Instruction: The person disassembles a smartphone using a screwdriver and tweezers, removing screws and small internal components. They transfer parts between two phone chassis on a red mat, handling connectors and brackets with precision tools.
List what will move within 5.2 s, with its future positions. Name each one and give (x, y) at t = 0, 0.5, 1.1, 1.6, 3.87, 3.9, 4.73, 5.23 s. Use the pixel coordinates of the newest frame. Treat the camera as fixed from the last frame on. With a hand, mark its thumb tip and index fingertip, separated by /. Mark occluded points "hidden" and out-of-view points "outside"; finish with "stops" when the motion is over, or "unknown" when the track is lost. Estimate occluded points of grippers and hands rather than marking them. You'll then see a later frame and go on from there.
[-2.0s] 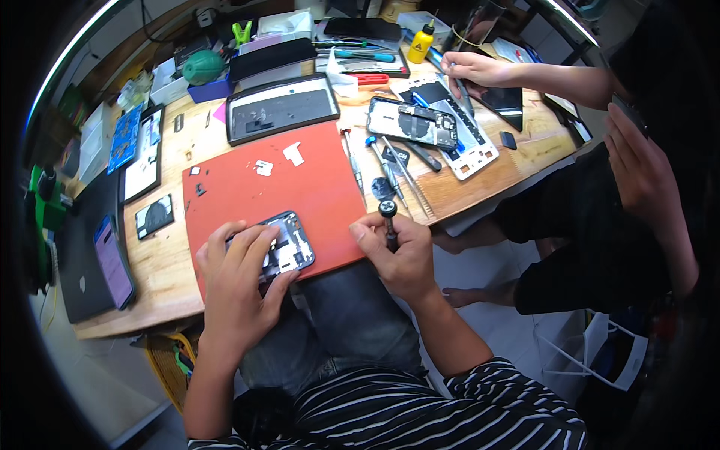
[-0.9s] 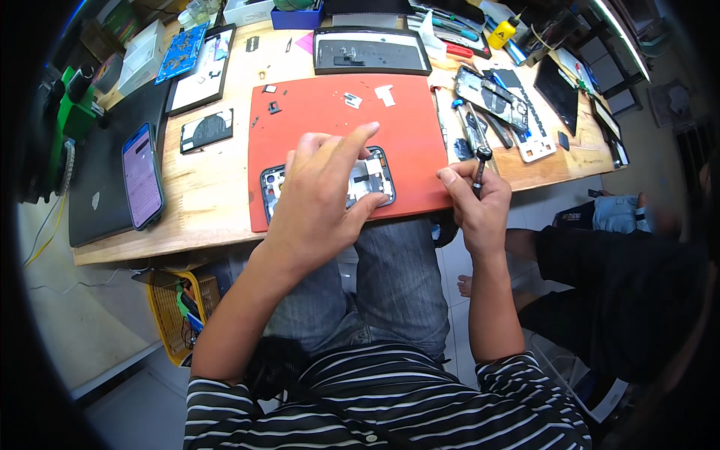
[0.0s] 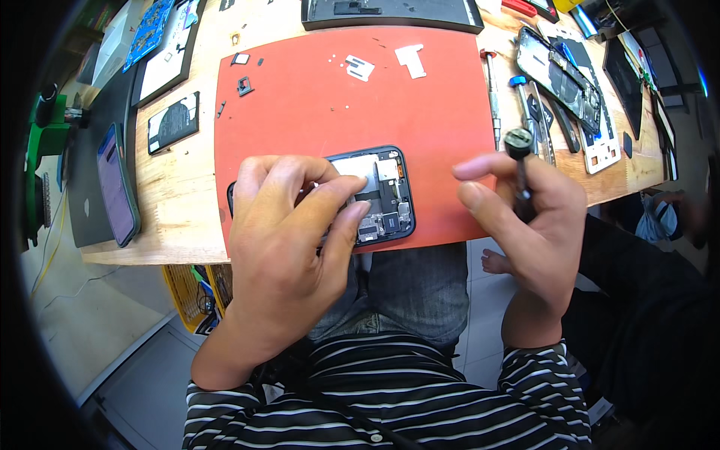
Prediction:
black precision screwdriver: (522, 180) (392, 122) (385, 117) (383, 116) (386, 124) (384, 122) (398, 122) (443, 136)
open dark blue phone chassis: (323, 202) (335, 177) (327, 171) (324, 172) (324, 181) (324, 181) (331, 182) (324, 193)
left hand: (347, 207)/(354, 184) (355, 200)/(342, 150) (340, 181)/(348, 143) (340, 179)/(348, 149) (345, 182)/(350, 149) (344, 181)/(349, 148) (362, 195)/(373, 168) (380, 219)/(384, 183)
right hand: (464, 190)/(465, 174) (386, 145)/(382, 138) (383, 142)/(385, 140) (379, 144)/(383, 139) (377, 151)/(389, 145) (377, 151)/(388, 145) (388, 149)/(397, 141) (410, 151)/(413, 139)

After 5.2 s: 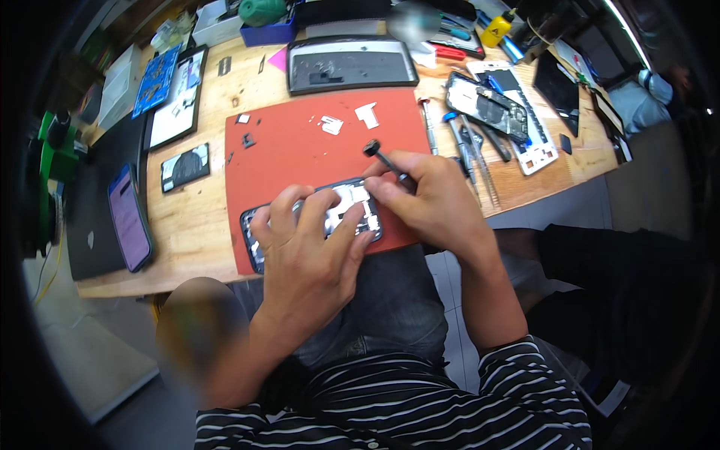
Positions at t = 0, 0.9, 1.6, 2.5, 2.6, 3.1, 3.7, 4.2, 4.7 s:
black precision screwdriver: (396, 171) (364, 175) (358, 171) (369, 173) (368, 173) (370, 175) (377, 176) (365, 174) (366, 172)
left hand: (357, 240)/(356, 212) (342, 239)/(344, 211) (325, 234)/(328, 207) (335, 233)/(343, 204) (335, 232)/(343, 203) (340, 230)/(344, 212) (349, 227)/(352, 212) (340, 238)/(342, 221) (342, 234)/(340, 212)
right hand: (373, 186)/(375, 177) (378, 186)/(379, 171) (351, 186)/(362, 178) (359, 185)/(366, 179) (358, 187)/(365, 180) (359, 187)/(365, 180) (365, 189)/(371, 184) (356, 187)/(367, 179) (355, 186)/(366, 178)

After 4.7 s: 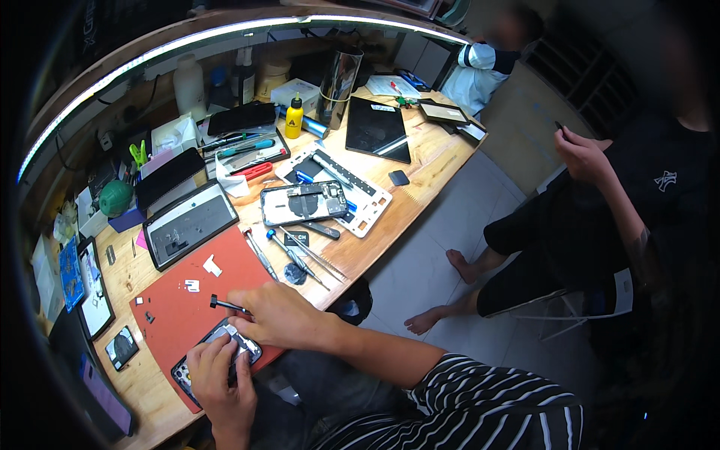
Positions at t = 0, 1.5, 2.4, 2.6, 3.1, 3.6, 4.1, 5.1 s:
black precision screwdriver: (234, 306) (233, 307) (233, 307) (232, 308) (234, 308) (256, 301) (259, 297) (255, 295)
right hand: (230, 320)/(237, 310) (229, 322)/(238, 311) (234, 323)/(241, 313) (234, 324)/(241, 314) (232, 319)/(241, 311) (242, 318)/(243, 312) stops

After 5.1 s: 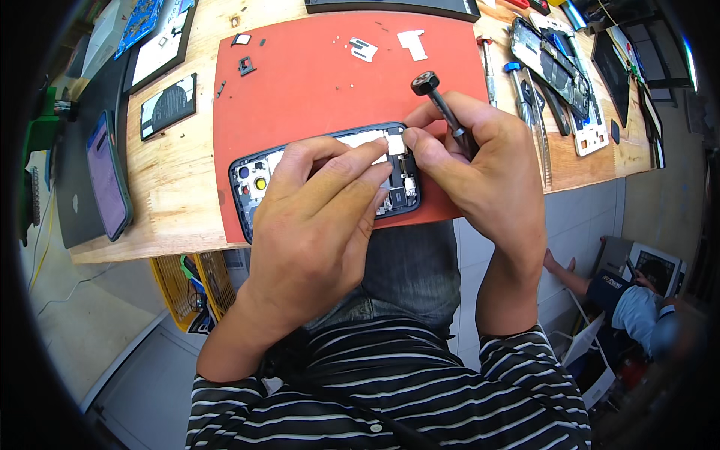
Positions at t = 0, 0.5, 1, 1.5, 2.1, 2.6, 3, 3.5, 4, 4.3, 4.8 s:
black precision screwdriver: (452, 120) (449, 120) (452, 118) (448, 119) (454, 119) (450, 118) (455, 118) (452, 116) (468, 117) stops
left hand: (371, 195)/(380, 166) (381, 186)/(391, 156) (382, 183)/(390, 159) (389, 221)/(392, 179) (367, 199)/(378, 156) (370, 184)/(381, 148) (377, 179)/(381, 120) (348, 167)/(373, 108) (379, 186)/(385, 125) (390, 184)/(361, 178) (378, 184)/(358, 186)
right hand: (415, 138)/(418, 130) (413, 137)/(416, 129) (415, 135)/(417, 127) (415, 138)/(417, 130) (416, 133)/(420, 131) (413, 135)/(419, 129) (419, 134)/(419, 127) (412, 140)/(415, 124) (426, 133)/(425, 131) (429, 127)/(426, 127) (431, 129)/(427, 128)

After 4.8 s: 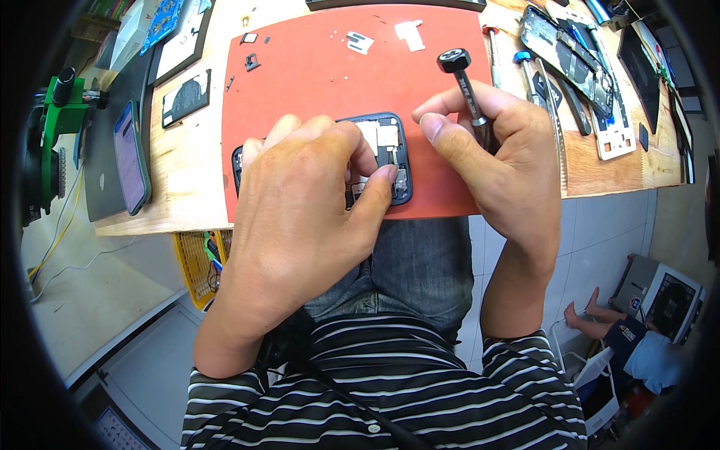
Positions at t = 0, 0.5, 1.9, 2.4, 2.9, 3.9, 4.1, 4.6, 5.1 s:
black precision screwdriver: (472, 103) (465, 109) (465, 96) (453, 100) (477, 113) (500, 96) (495, 109) (581, 108) (566, 114)
small black and silver phone module: (387, 145) (392, 145) (355, 147) (359, 152) (353, 141) (351, 105) (377, 89) (532, 115) (515, 122)
left hand: (376, 176)/(353, 176) (392, 179)/(367, 174) (331, 175)/(320, 184) (341, 176)/(346, 158) (354, 167)/(343, 150) (341, 110)/(348, 89) (349, 90)/(367, 76) (333, 181)/(386, 155) (336, 183)/(379, 152)
right hand: (428, 120)/(427, 120) (426, 128)/(419, 121) (401, 125)/(406, 109) (375, 147)/(375, 125) (394, 141)/(387, 122) (387, 147)/(388, 36) (391, 148)/(379, 26) (546, 140)/(507, 89) (528, 144)/(495, 96)

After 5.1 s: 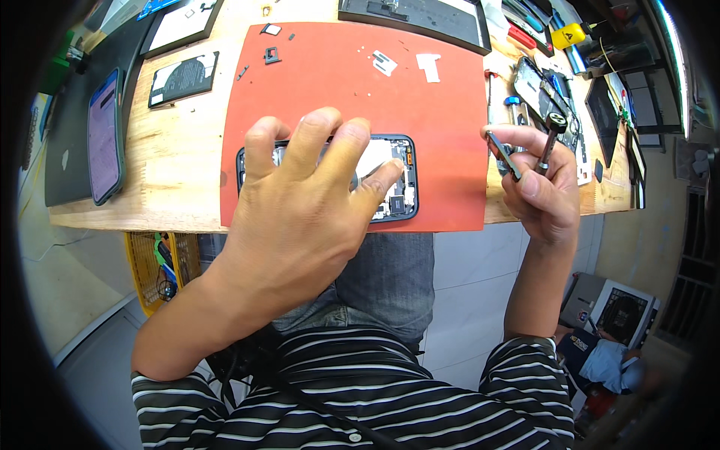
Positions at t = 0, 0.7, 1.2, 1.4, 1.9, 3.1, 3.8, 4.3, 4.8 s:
black precision screwdriver: (547, 153) (553, 155) (562, 155) (567, 159) (544, 172) (453, 194) (467, 213) (466, 189) (460, 198)
small black and silver phone module: (503, 155) (519, 159) (545, 149) (558, 144) (496, 169) (411, 175) stops
left hand: (339, 194)/(383, 168) (328, 206)/(361, 172) (274, 245)/(271, 130) (271, 245)/(274, 131) (346, 256)/(344, 178) (376, 255)/(391, 177) (383, 263)/(387, 176) stops
right hand: (518, 175)/(485, 130) (542, 176)/(489, 133) (572, 172)/(512, 123) (585, 161)/(513, 114) (499, 199)/(483, 131) (416, 206)/(410, 134) (438, 217)/(418, 169) (445, 197)/(415, 157) (448, 204)/(416, 162)

